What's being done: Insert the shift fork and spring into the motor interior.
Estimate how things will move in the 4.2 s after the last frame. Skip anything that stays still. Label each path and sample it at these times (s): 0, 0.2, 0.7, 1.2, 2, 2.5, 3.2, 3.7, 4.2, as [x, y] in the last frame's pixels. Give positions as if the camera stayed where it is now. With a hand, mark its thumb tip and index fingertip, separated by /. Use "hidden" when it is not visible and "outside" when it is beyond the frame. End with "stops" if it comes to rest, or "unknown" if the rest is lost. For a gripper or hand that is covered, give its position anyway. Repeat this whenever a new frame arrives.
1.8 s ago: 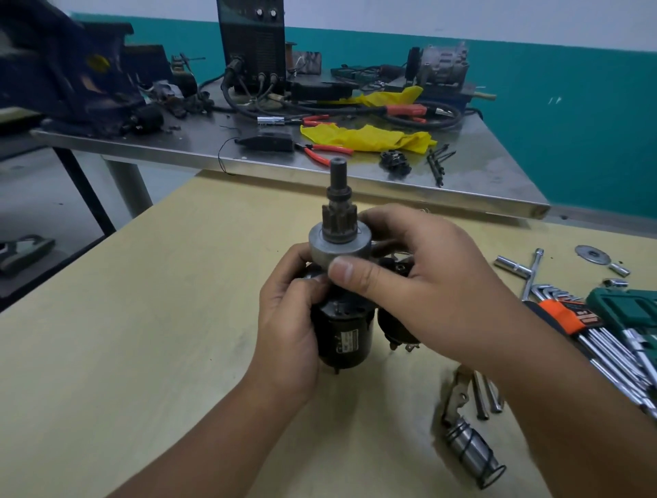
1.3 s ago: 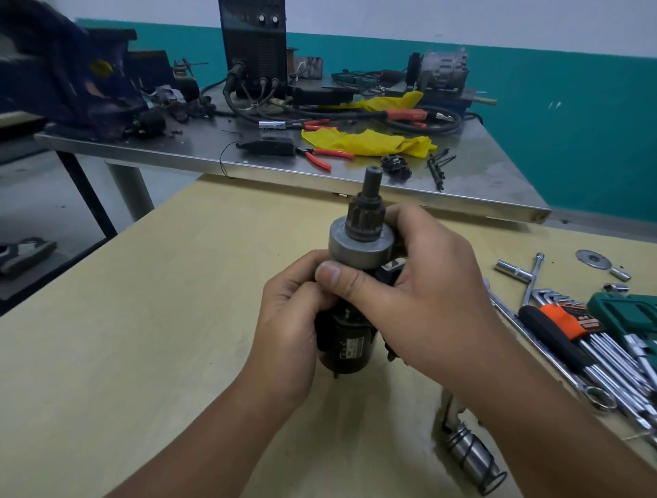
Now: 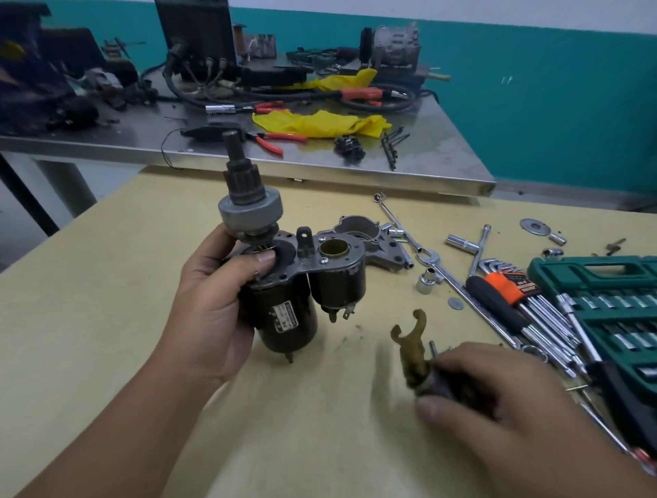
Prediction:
black starter motor with pinion shaft: [282, 275] [285, 276] [290, 281] [284, 280] [285, 281] [277, 275] [264, 283] [260, 290] [257, 291]
tan shift fork with plunger and spring: [419, 365] [470, 282] [372, 193] [344, 209] [318, 215] [328, 200] [304, 199] [296, 201] [292, 207]
left hand: [270, 262]/[277, 222] [273, 265]/[279, 219] [286, 270]/[292, 221] [277, 267]/[283, 221] [278, 269]/[286, 223] [267, 263]/[277, 221] [256, 285]/[277, 236] [234, 248]/[257, 217] [243, 242]/[245, 187]
right hand: [416, 417]/[419, 391] [514, 334]/[464, 282] [388, 211]/[397, 183] [362, 233]/[372, 202] [334, 225]/[347, 206] [353, 201]/[334, 204] [324, 206]/[313, 198] [319, 209]/[309, 202] [319, 215]/[310, 200]

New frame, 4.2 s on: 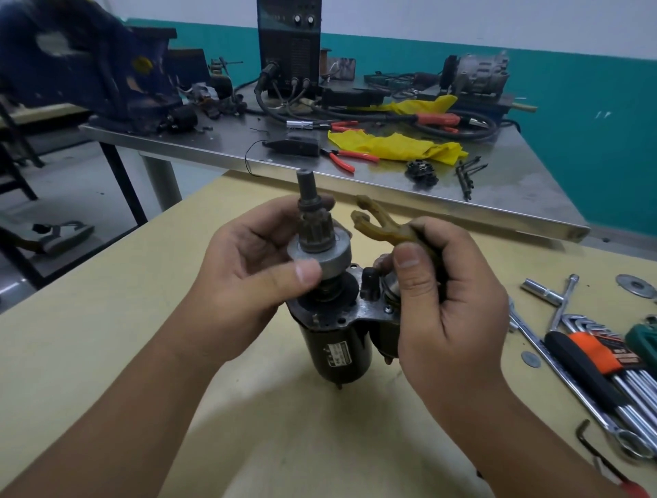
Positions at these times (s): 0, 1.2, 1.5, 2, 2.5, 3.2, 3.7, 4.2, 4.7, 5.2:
black starter motor with pinion shaft: [334, 311] [331, 311] [332, 311] [338, 315] [341, 316] [338, 315] [347, 319] [338, 317] [338, 323] [342, 327]
tan shift fork with plunger and spring: [395, 236] [398, 241] [402, 228] [376, 265] [366, 260] [393, 259] [402, 260] [394, 254] [372, 253] [372, 263]
left hand: [332, 261]/[334, 206] [328, 245]/[314, 196] [328, 247]/[314, 195] [340, 252]/[323, 203] [345, 252]/[334, 201] [337, 266]/[329, 203] [361, 269]/[341, 193] [371, 272]/[327, 221] [345, 269]/[305, 229] [328, 270]/[310, 211]
right hand: [409, 244]/[401, 227] [417, 247]/[401, 238] [428, 240]/[410, 221] [392, 257]/[386, 267] [376, 264]/[365, 256] [390, 294]/[393, 258] [407, 299]/[399, 244] [403, 294]/[422, 260] [332, 331]/[397, 237] [349, 321]/[409, 241]

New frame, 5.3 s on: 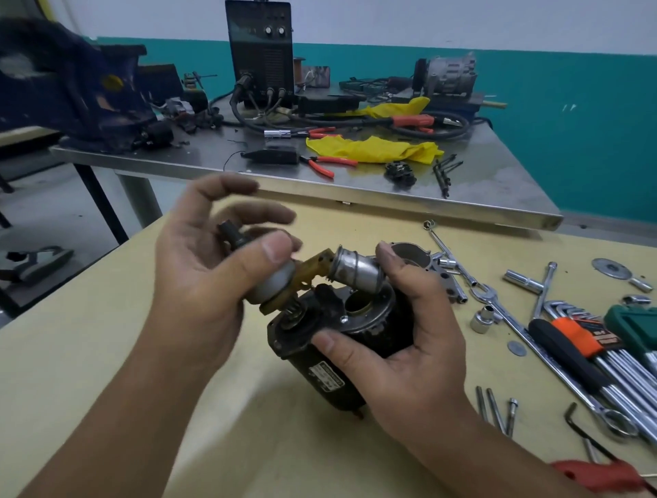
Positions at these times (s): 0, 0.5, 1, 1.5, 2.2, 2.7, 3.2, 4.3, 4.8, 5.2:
black starter motor with pinion shaft: [326, 334] [327, 347] [328, 342] [329, 331] [349, 337] [352, 343] [350, 344] [367, 338] [348, 332] [299, 321]
tan shift fork with plunger and spring: [339, 268] [344, 266] [336, 261] [336, 251] [358, 268] [357, 270] [348, 267] [368, 266] [357, 267] [352, 283]
left hand: [280, 249]/[258, 195] [378, 273]/[396, 242] [360, 276]/[372, 267] [357, 269]/[363, 268] [370, 284]/[385, 276] [373, 278]/[392, 268] [369, 277]/[386, 281] [361, 258]/[351, 184] [387, 364]/[366, 303] [309, 372]/[312, 291]
right hand: [326, 327]/[377, 246] [311, 335]/[385, 249] [309, 337]/[386, 299] [310, 337]/[383, 310] [333, 336]/[396, 303] [344, 332]/[409, 307] [334, 346]/[400, 313] [350, 337]/[396, 244] [359, 337]/[405, 253] [377, 307]/[396, 271]

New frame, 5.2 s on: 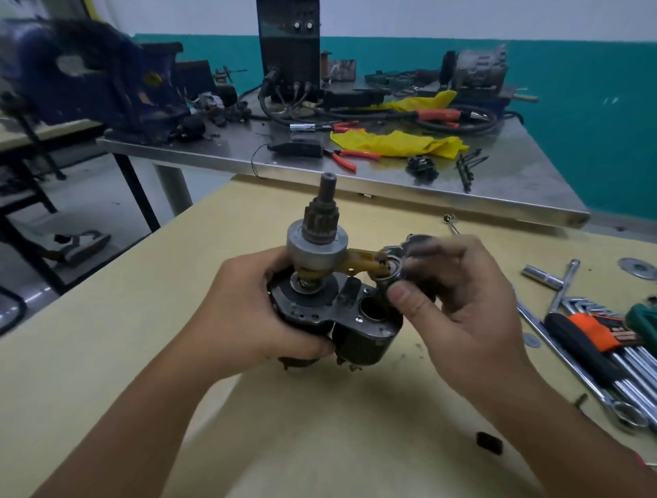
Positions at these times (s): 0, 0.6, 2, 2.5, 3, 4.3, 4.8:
black starter motor with pinion shaft: [320, 298] [303, 300] [280, 294] [270, 298] [271, 302] [232, 286] [230, 284]
tan shift fork with plunger and spring: [370, 264] [338, 264] [316, 241] [323, 242] [330, 246] [259, 237] [254, 239]
left hand: [328, 343]/[333, 271] [324, 325]/[319, 252] [292, 320]/[295, 256] [256, 254]/[273, 225] [291, 277]/[279, 216] [198, 216]/[215, 192] [200, 215]/[219, 193]
right hand: [392, 286]/[410, 253] [347, 285]/[353, 278] [318, 271]/[323, 247] [329, 271]/[329, 246] [341, 268]/[341, 239] [266, 246]/[264, 244] [252, 254]/[247, 227]

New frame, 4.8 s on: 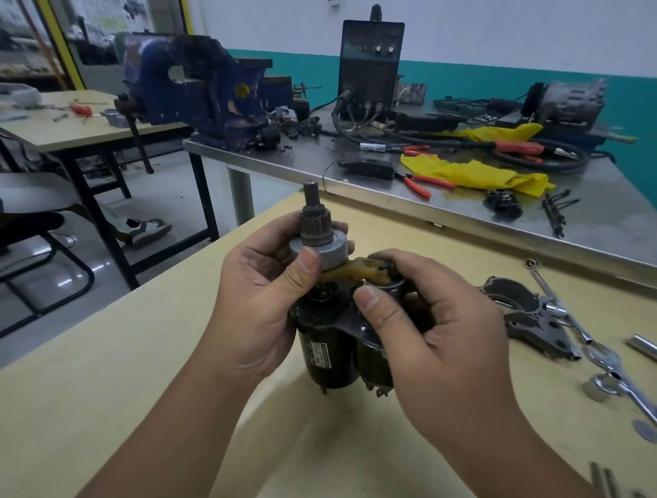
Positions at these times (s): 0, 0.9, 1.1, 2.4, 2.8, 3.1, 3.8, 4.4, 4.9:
black starter motor with pinion shaft: [334, 316] [332, 316] [335, 320] [377, 332] [469, 338] [478, 338] [504, 355] [488, 346] [461, 328]
tan shift fork with plunger and spring: [368, 272] [367, 272] [369, 276] [405, 279] [495, 282] [509, 288] [564, 331] [549, 334] [508, 305]
left hand: [319, 241]/[326, 216] [333, 260]/[319, 214] [336, 256]/[326, 211] [412, 280]/[359, 217] [505, 283]/[458, 230] [523, 291]/[472, 229] [519, 279]/[519, 258] [511, 281]/[517, 284] [511, 297]/[491, 220]
right hand: [363, 288]/[363, 259] [391, 306]/[372, 286] [388, 318]/[376, 290] [434, 326]/[426, 313] [515, 322]/[543, 314] [536, 344]/[561, 328] [567, 304]/[564, 315] [567, 311]/[560, 323] [515, 278]/[525, 262]

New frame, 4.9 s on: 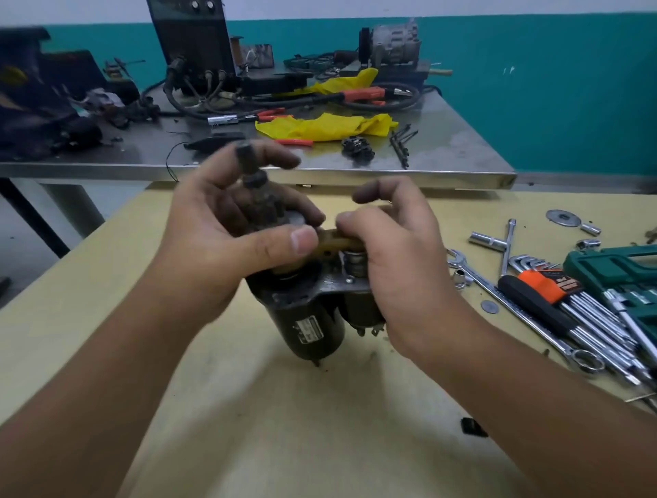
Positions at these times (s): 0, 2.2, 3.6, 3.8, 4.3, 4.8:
black starter motor with pinion shaft: [303, 287] hidden hidden [253, 259] [257, 278] [251, 280]
tan shift fork with plunger and spring: [344, 246] hidden hidden [288, 209] [298, 232] [293, 239]

